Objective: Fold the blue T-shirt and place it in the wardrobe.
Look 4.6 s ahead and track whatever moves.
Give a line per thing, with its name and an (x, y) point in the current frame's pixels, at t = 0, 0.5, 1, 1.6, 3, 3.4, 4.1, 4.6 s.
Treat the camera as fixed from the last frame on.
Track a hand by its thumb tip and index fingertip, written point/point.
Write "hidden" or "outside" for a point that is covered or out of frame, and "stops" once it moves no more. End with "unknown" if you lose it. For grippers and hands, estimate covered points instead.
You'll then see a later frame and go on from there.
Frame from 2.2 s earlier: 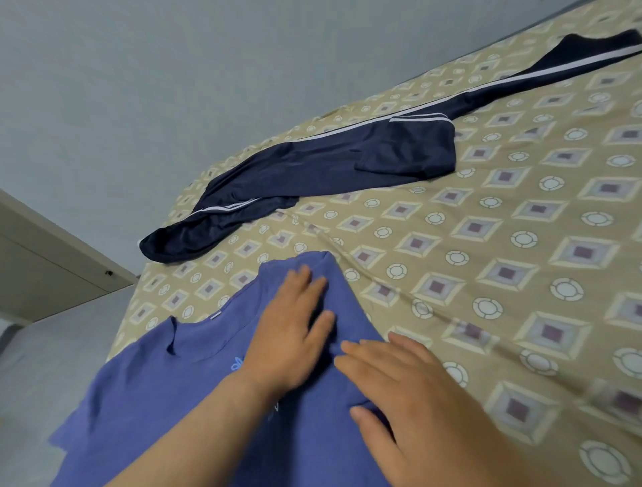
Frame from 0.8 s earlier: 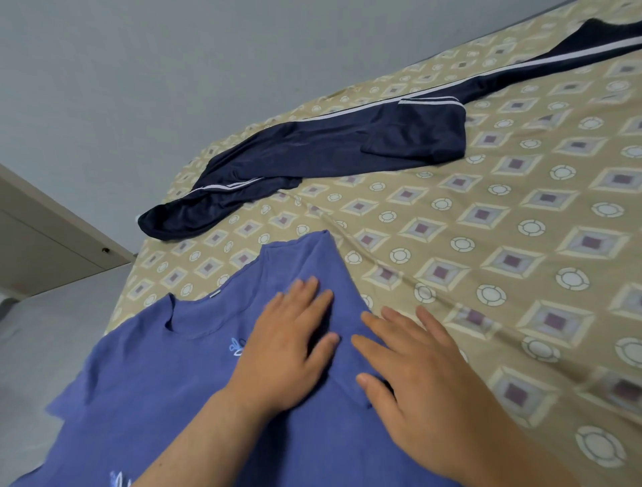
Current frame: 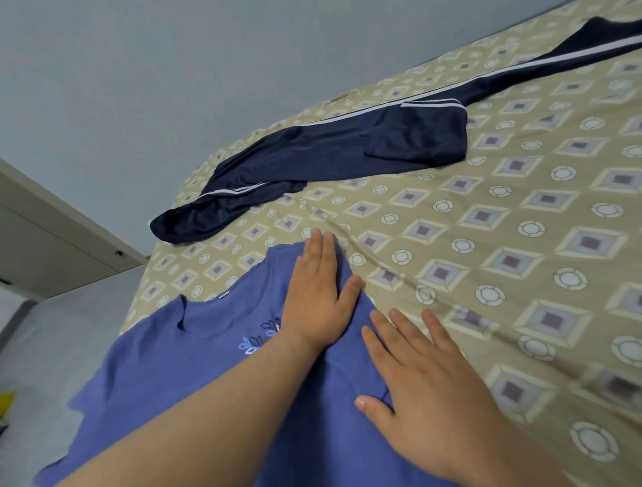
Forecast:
blue T-shirt: (296, 437) outside (213, 437) outside (149, 446) (170, 447) (204, 455) outside
left hand: (358, 276)/(331, 233) (327, 341)/(302, 293) (332, 340)/(306, 296) outside (63, 439)/(57, 412) (92, 408)/(86, 394) (100, 443)/(108, 386) outside
right hand: (364, 402)/(379, 347) (359, 397)/(361, 322) (352, 375)/(384, 340) (176, 440)/(203, 385) (102, 422)/(95, 433) (133, 377)/(136, 386) (142, 415)/(127, 418) outside/(93, 485)

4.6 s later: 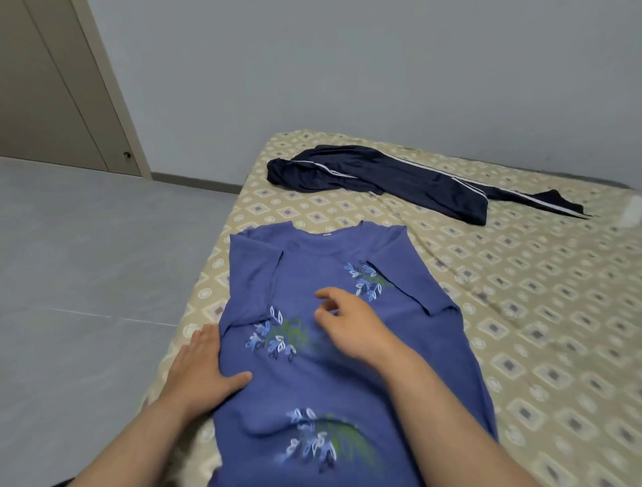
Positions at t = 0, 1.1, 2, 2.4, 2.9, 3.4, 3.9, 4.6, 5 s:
blue T-shirt: (341, 367) (346, 384) (334, 352) (326, 341) (324, 330) (328, 327) (332, 326) (324, 265) (326, 256)
left hand: (254, 372)/(221, 319) (198, 400)/(208, 400) (182, 391)/(183, 359) (180, 353)/(164, 375) (199, 366)/(199, 373) (206, 333)/(200, 324) (197, 322)/(204, 326) (204, 196)/(204, 197) (225, 270)/(216, 264)
right hand: (318, 309)/(313, 292) (500, 486)/(479, 462) (501, 366)/(511, 374) (465, 347)/(468, 341) (463, 332)/(463, 345) (444, 339)/(445, 317) (468, 328)/(463, 327) (423, 196)/(422, 192) (417, 258)/(419, 251)

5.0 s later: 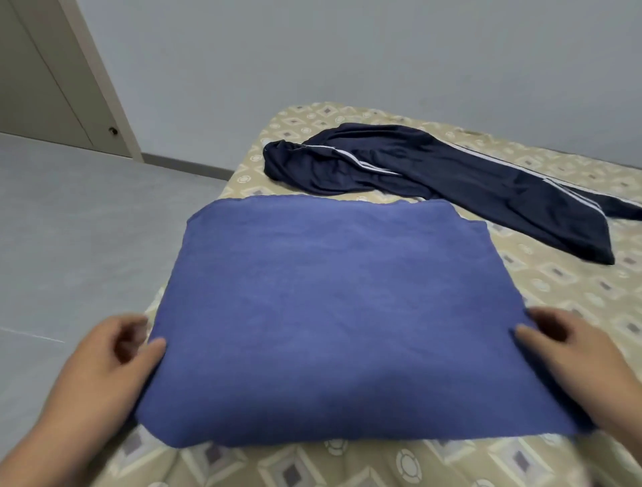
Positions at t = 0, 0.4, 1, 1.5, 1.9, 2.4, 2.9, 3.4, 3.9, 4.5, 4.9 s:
blue T-shirt: (346, 321) (351, 322) (351, 324) (351, 325) (341, 334) (332, 473) outside hidden outside (302, 413) (303, 428)
left hand: (162, 343)/(150, 327) (158, 396)/(162, 405) (165, 453)/(192, 378) (186, 431)/(166, 440) (120, 441)/(116, 445) outside outside unknown
right hand: (511, 330)/(515, 318) (560, 386)/(549, 389) (566, 418)/(559, 424) (571, 406)/(591, 440) (593, 462)/(581, 464) outside outside unknown

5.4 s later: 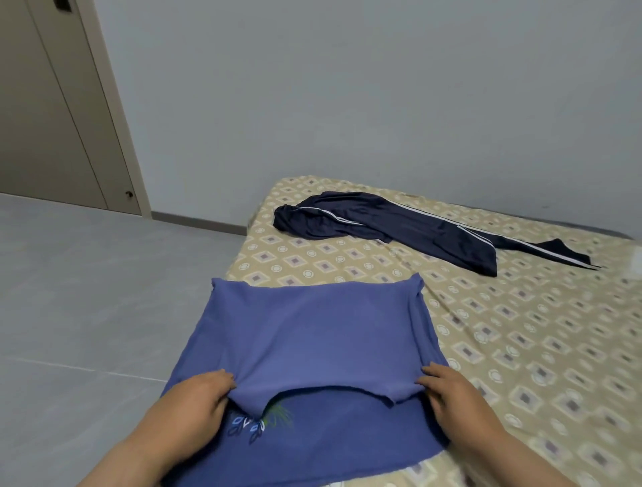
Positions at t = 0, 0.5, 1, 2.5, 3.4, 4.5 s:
blue T-shirt: (316, 374) (316, 380) (310, 384) (311, 384) (322, 373) (286, 389)
left hand: (227, 385)/(235, 386) (225, 402)/(224, 395) (171, 394)/(170, 415) (207, 331)/(180, 329) (288, 324)/(275, 296) (237, 401)/(248, 397)
right hand: (427, 394)/(415, 388) (454, 424)/(436, 394) (434, 392)/(441, 382) (435, 407)/(440, 409) (434, 402)/(439, 408) (371, 344)/(366, 340)

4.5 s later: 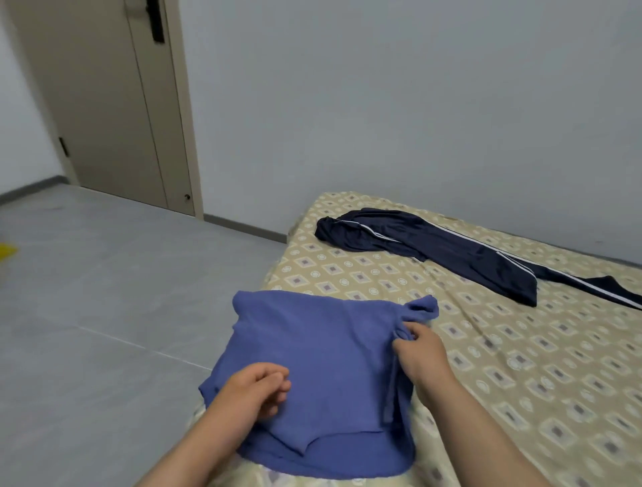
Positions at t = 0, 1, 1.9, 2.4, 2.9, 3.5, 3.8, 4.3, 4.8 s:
blue T-shirt: (319, 380) (292, 363) (295, 361) (266, 368) (268, 374) (272, 405) (266, 441) (255, 434) (253, 419)
left hand: (278, 380)/(288, 379) (286, 367)/(272, 368) (285, 364)/(273, 368) (211, 367)/(213, 371) (222, 374)/(224, 374) (207, 435)/(216, 432) (204, 468)/(220, 459) (184, 444)/(195, 435) (191, 416)/(170, 404)
right hand: (401, 350)/(396, 345) (309, 330)/(304, 317) (301, 286)/(298, 287) (250, 281)/(255, 265) (318, 390)/(325, 390) (347, 427)/(326, 418) (347, 457)/(343, 422) (347, 442)/(322, 416) (305, 410)/(314, 412)

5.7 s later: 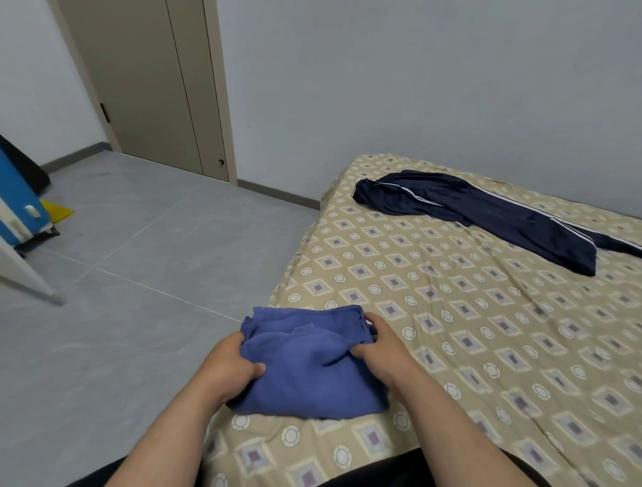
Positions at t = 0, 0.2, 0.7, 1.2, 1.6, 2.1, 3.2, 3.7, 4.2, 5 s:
blue T-shirt: (309, 363) (309, 362) (317, 362) (314, 354) (316, 359) (312, 375) outside outside outside hidden
left hand: (259, 367)/(261, 345) (243, 339)/(251, 344) (273, 353)/(273, 346) (258, 319)/(253, 331) (271, 333)/(264, 336) (255, 347)/(249, 345) outside outside outside unknown
right hand: (351, 345)/(349, 325) (353, 337)/(357, 341) (379, 346)/(366, 322) (381, 346)/(366, 327) (363, 350)/(369, 347) (373, 367)/(369, 355) outside outside outside unknown

